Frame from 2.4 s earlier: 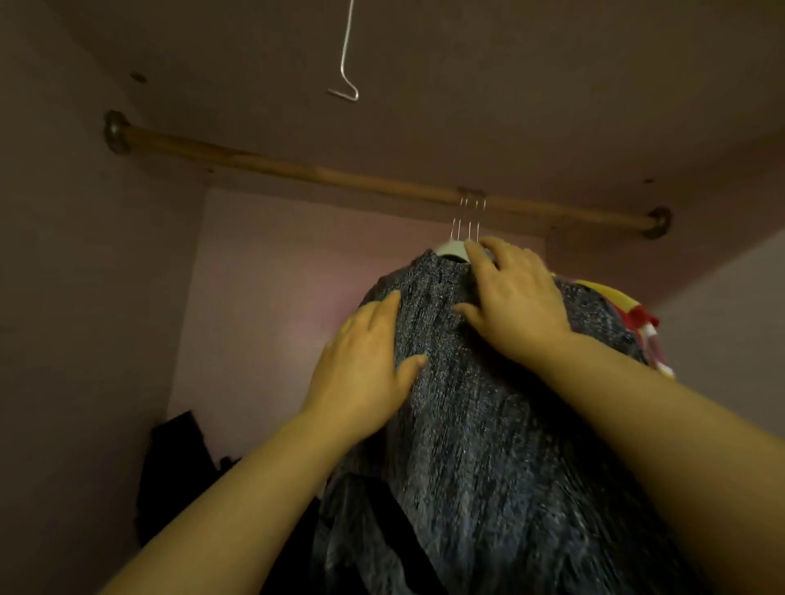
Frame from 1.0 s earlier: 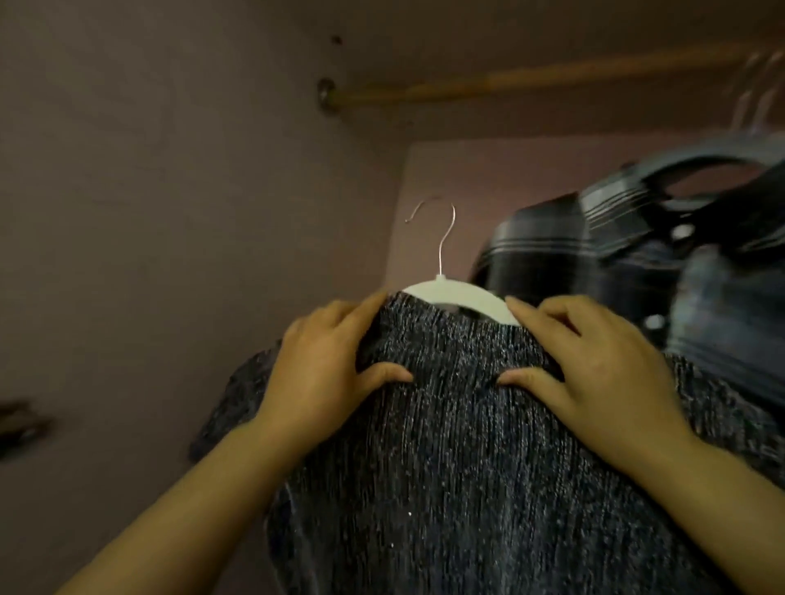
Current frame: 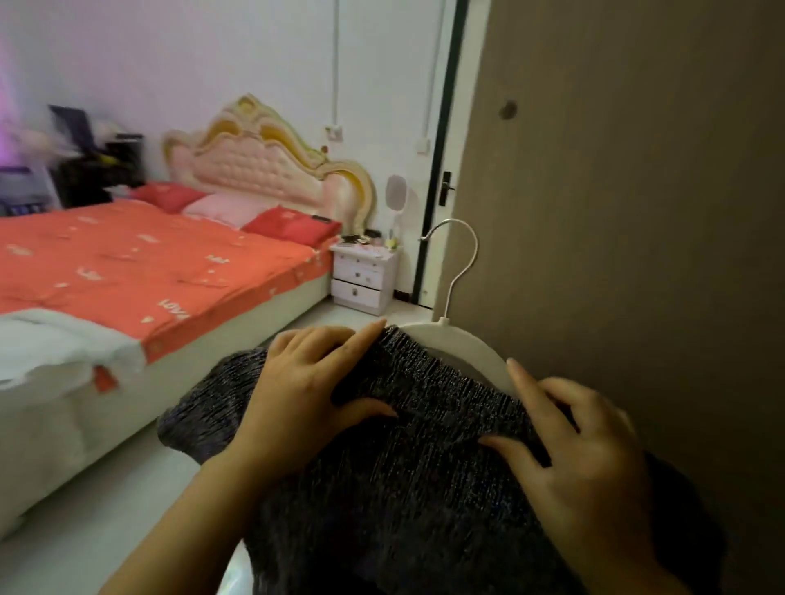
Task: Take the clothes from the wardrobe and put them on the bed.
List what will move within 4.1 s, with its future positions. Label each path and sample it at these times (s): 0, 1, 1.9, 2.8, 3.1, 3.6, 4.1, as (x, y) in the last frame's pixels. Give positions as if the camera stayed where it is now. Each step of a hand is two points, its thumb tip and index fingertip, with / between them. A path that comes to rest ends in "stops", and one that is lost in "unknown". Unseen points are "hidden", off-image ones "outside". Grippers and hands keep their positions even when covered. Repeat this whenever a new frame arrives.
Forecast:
dark gray knit top on a hanger: (417, 503) (35, 320) outside outside outside outside outside
left hand: (395, 403)/(380, 322) (7, 295)/outside outside outside outside outside (58, 260)/(76, 255)
right hand: (491, 435)/(517, 361) (94, 300)/(89, 258) outside outside outside (16, 265)/(20, 259) (98, 269)/(122, 262)

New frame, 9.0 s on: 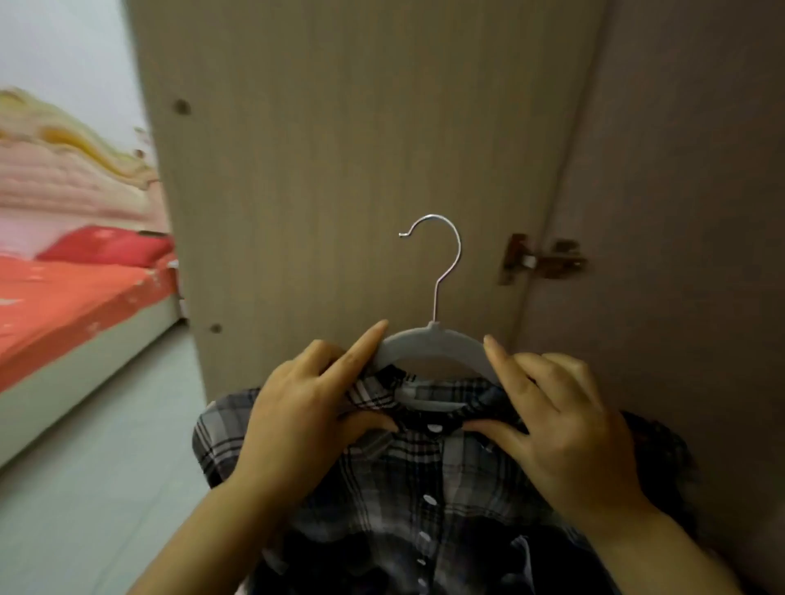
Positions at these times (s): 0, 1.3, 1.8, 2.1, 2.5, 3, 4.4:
plaid shirt on a hanger: (435, 521) outside outside outside outside outside outside
left hand: (394, 426)/(380, 331) outside outside outside outside outside outside
right hand: (475, 410)/(496, 334) outside outside outside outside outside outside

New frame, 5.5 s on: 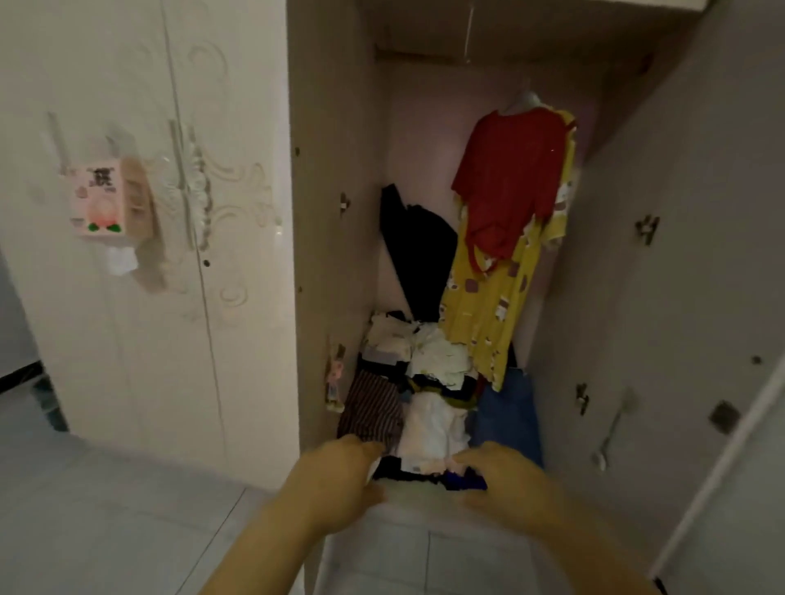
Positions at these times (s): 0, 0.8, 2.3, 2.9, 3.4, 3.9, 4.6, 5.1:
red T-shirt on a hanger: (509, 178) (509, 178) (512, 156) (463, 201) (430, 264) (386, 408) outside hidden
left hand: (391, 483)/(387, 442) (464, 267)/(464, 251) (496, 131)/(492, 110) (433, 193)/(429, 176) (395, 257)/(385, 234) (343, 386)/(307, 367) unknown
right hand: (454, 484)/(444, 446) (512, 284)/(512, 271) (535, 96)/(539, 81) (451, 188)/(445, 177) (403, 246)/(394, 233) (347, 361)/(309, 345) unknown

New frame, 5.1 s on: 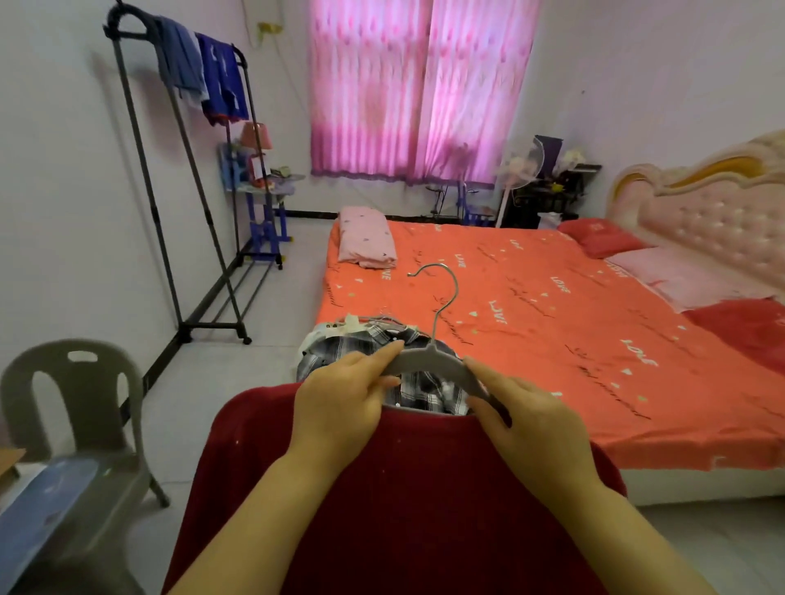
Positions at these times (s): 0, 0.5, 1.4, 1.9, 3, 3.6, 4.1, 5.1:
red T-shirt on a hanger: (405, 515) (394, 352) (399, 352) (403, 338) hidden hidden hidden hidden
left hand: (393, 378)/(400, 337) (382, 279)/(384, 256) (388, 302)/(384, 294) (422, 305)/(425, 297) unknown
right hand: (470, 405)/(469, 356) (425, 295)/(422, 271) (418, 314)/(415, 309) (461, 325)/(466, 315) unknown

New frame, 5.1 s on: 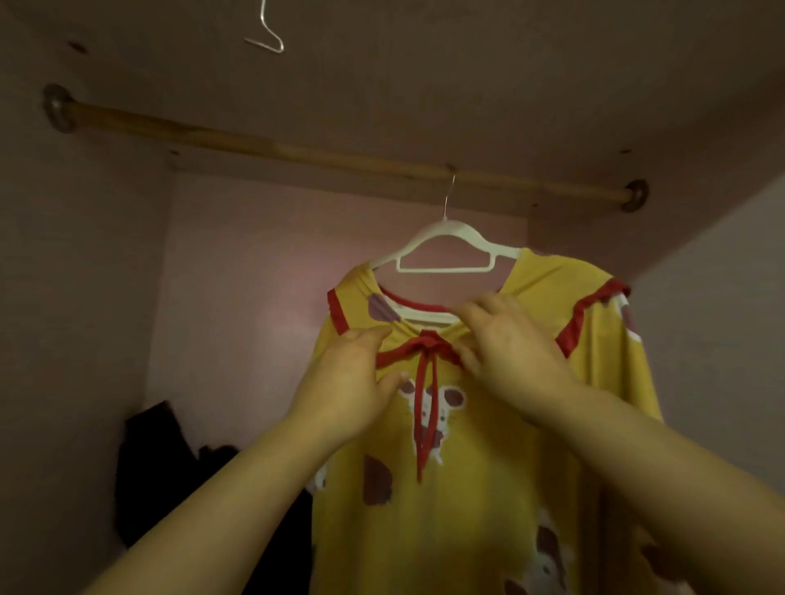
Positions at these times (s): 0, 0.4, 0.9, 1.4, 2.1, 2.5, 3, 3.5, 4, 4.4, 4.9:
yellow nightdress with red trim on a hanger: (472, 466) (457, 423) (425, 395) (300, 584) hidden hidden hidden hidden hidden hidden hidden
left hand: (410, 363)/(392, 311) (402, 333)/(383, 290) (389, 265)/(364, 207) (241, 398)/(188, 323) unknown
right hand: (453, 338)/(442, 295) (456, 272)/(465, 220) (431, 259)/(456, 206) (311, 383)/(330, 307) unknown

